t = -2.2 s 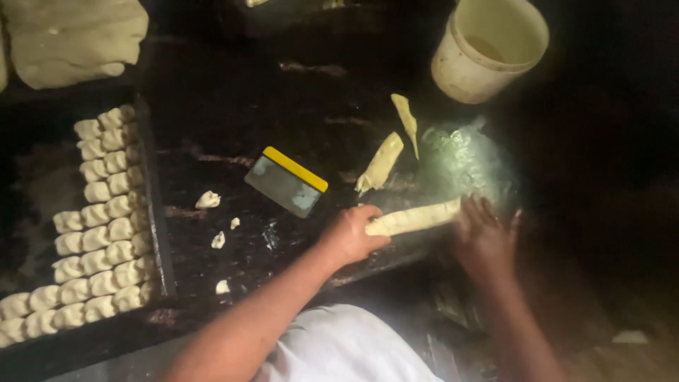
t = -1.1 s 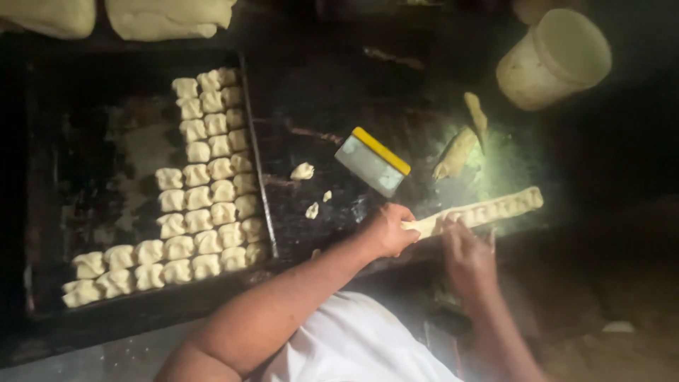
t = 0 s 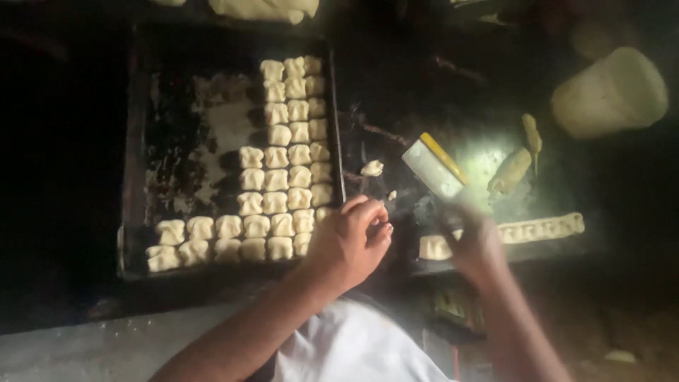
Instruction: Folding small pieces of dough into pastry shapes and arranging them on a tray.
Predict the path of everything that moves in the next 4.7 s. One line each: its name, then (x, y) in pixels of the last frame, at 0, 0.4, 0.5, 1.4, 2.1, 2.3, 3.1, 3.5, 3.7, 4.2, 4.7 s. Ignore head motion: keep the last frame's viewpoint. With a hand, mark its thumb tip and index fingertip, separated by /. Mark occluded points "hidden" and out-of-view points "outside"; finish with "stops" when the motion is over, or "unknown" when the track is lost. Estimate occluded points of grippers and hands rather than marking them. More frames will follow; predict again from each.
yellow-handled dough scraper: (435, 167) (434, 162) (477, 162) (538, 204) (567, 180) (462, 165) (433, 174) stops
small dough piece: hidden hidden hidden (438, 238) (445, 241) (442, 243) (348, 208) (324, 206) (339, 211) (399, 227) (422, 229)
small dough scrap: (374, 200) (374, 200) (374, 200) (374, 200) (374, 200) (374, 200) (374, 200) (365, 206) (364, 225) hidden hidden
left hand: (389, 226)/(380, 219) (408, 252)/(405, 238) (409, 253)/(407, 235) (421, 232)/(413, 227) (433, 245)/(426, 231) (429, 242)/(430, 227) (347, 218)/(343, 203) (323, 210)/(323, 201) (335, 215)/(338, 211) (403, 229)/(401, 224) (419, 223)/(416, 220)
right hand: (436, 221)/(447, 204) (429, 162)/(443, 140) (470, 172)/(486, 152) (546, 210)/(547, 202) (578, 172)/(577, 159) (479, 154)/(486, 136) (393, 214)/(384, 202) (369, 213)/(371, 202) (376, 228)/(367, 219) (404, 224)/(401, 214) (419, 241)/(424, 228)

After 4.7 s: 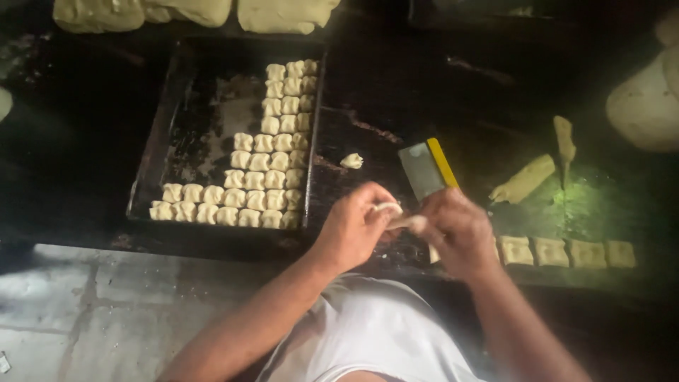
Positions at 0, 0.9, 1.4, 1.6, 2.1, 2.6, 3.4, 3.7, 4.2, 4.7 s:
small dough piece: (399, 216) (400, 221) (379, 218) (375, 205) (363, 184) (286, 116) (256, 121) (244, 122) (244, 122) (244, 116)
left hand: (394, 209)/(394, 207) (394, 221)/(404, 214) (372, 216)/(370, 183) (346, 194)/(343, 169) (239, 202)/(241, 187) (211, 207)/(208, 194) (212, 199)/(209, 185) (251, 167)/(242, 141) (250, 133)/(242, 127) (249, 114)/(247, 108)
right hand: (405, 232)/(408, 218) (406, 241)/(415, 230) (391, 228)/(381, 207) (389, 203)/(386, 199) (368, 191)/(373, 180) (281, 125)/(280, 106) (283, 123)/(288, 110) (298, 131)/(295, 123) (442, 191)/(441, 184) (473, 210)/(472, 199)

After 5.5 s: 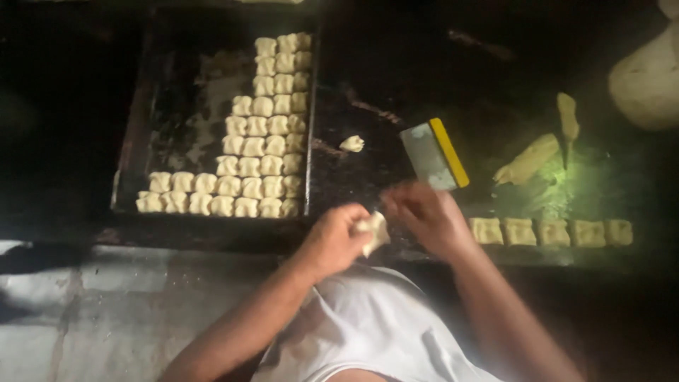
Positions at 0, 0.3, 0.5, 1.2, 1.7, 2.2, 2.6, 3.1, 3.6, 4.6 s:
small dough piece: (371, 232) (311, 200) (312, 199) (376, 218) (394, 228) (364, 222) (371, 228) (362, 214) (352, 195) (226, 88)
lumpy dough scrap: (352, 143) (344, 146) (347, 198) hidden hidden hidden hidden hidden hidden hidden
left hand: (371, 234)/(370, 226) (316, 203)/(312, 197) (319, 202)/(318, 188) (371, 204)/(386, 209) (393, 235)/(381, 236) (357, 224)/(348, 226) (377, 227)/(374, 233) (363, 212)/(366, 200) (319, 186)/(298, 146) (203, 211)/(200, 198)
right hand: (393, 209)/(389, 197) (357, 152)/(350, 132) (367, 192)/(370, 176) (381, 237)/(385, 215) (415, 218)/(412, 208) (386, 211)/(385, 182) (385, 205)/(385, 195) (384, 234)/(376, 230) (361, 188)/(354, 166) (257, 74)/(260, 70)

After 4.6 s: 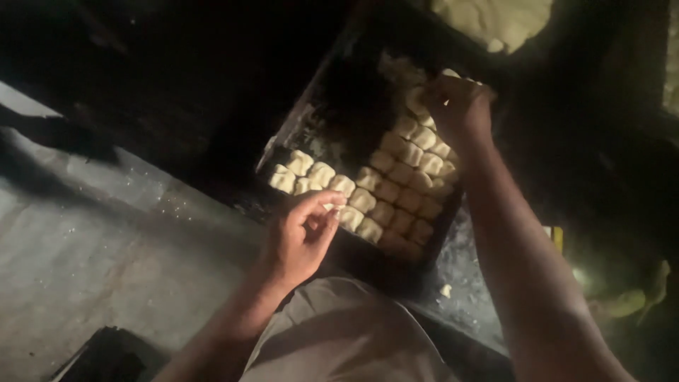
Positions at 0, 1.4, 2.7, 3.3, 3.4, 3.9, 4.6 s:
small dough piece: hidden (557, 357) (523, 330) (456, 265) (454, 263) (502, 301) (483, 309)
left hand: (339, 211)/(341, 195) (470, 303)/(477, 287) (489, 319)/(499, 319) (449, 272)/(453, 254) (449, 269)/(451, 258) (480, 301)/(493, 297) (467, 307)/(465, 267)
right hand: (426, 93)/(428, 89) (546, 367)/(552, 358) (499, 326)/(522, 322) (467, 286)/(465, 275) (442, 301)/(444, 289) (479, 326)/(501, 311) (491, 320)/(507, 291)

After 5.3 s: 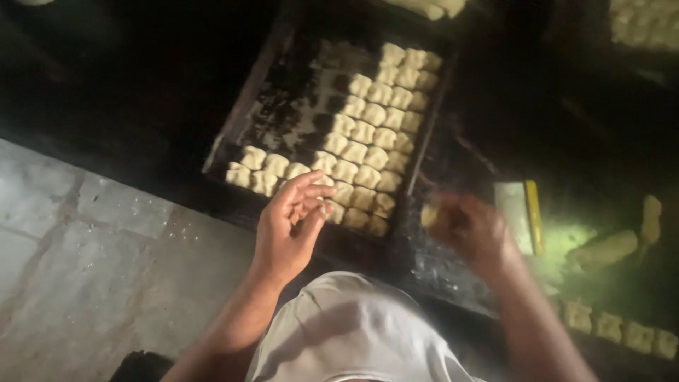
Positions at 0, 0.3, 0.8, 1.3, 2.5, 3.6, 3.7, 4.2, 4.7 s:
small dough piece: (430, 215) (379, 38) (352, 62) (347, 56) stops
small dough piece: (577, 316) hidden hidden hidden (502, 272) (467, 245) (466, 248) (471, 266) (500, 281)
left hand: (324, 208)/(323, 176) (285, 207)/(284, 176) (271, 197)/(271, 175) (275, 196)/(276, 180) (472, 279)/(476, 262) (455, 259)/(463, 251) (457, 272)/(459, 259) (458, 252)/(467, 257) (478, 288)/(467, 268)
right hand: (431, 228)/(434, 204) (389, 50)/(393, 32) (364, 55)/(371, 47) (367, 51)/(371, 38) (492, 289)/(494, 273) (466, 249)/(473, 241) (463, 248)/(475, 224) (451, 280)/(462, 264) (491, 272)/(484, 263)

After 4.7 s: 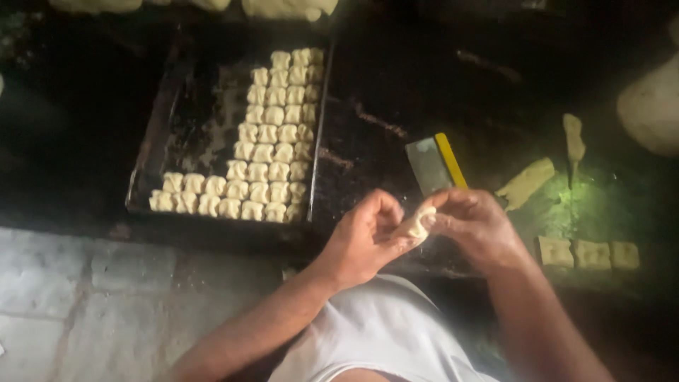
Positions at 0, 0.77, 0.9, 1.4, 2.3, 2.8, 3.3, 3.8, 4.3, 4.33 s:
small dough piece: (420, 223) (383, 216) (372, 211) (374, 205) (267, 58) (257, 50) stops
small dough piece: (556, 251) (556, 251) (556, 251) (556, 251) (556, 251) (556, 251) (556, 251) (500, 249) (445, 233) (445, 233)
left hand: (413, 237)/(399, 222) (380, 220)/(383, 211) (371, 219)/(352, 169) (256, 202)/(253, 182) (196, 221)/(196, 209) (194, 219)/(193, 206) (283, 205)/(290, 192) (436, 253)/(444, 221) (435, 232)/(448, 233) (430, 231)/(441, 226)
right hand: (428, 219)/(424, 213) (400, 220)/(383, 196) (387, 211)/(381, 180) (384, 214)/(380, 196) (278, 40)/(277, 38) (297, 22)/(301, 20) (565, 184)/(558, 172) (504, 256)/(509, 241) (438, 260)/(455, 244) (439, 260)/(453, 247)

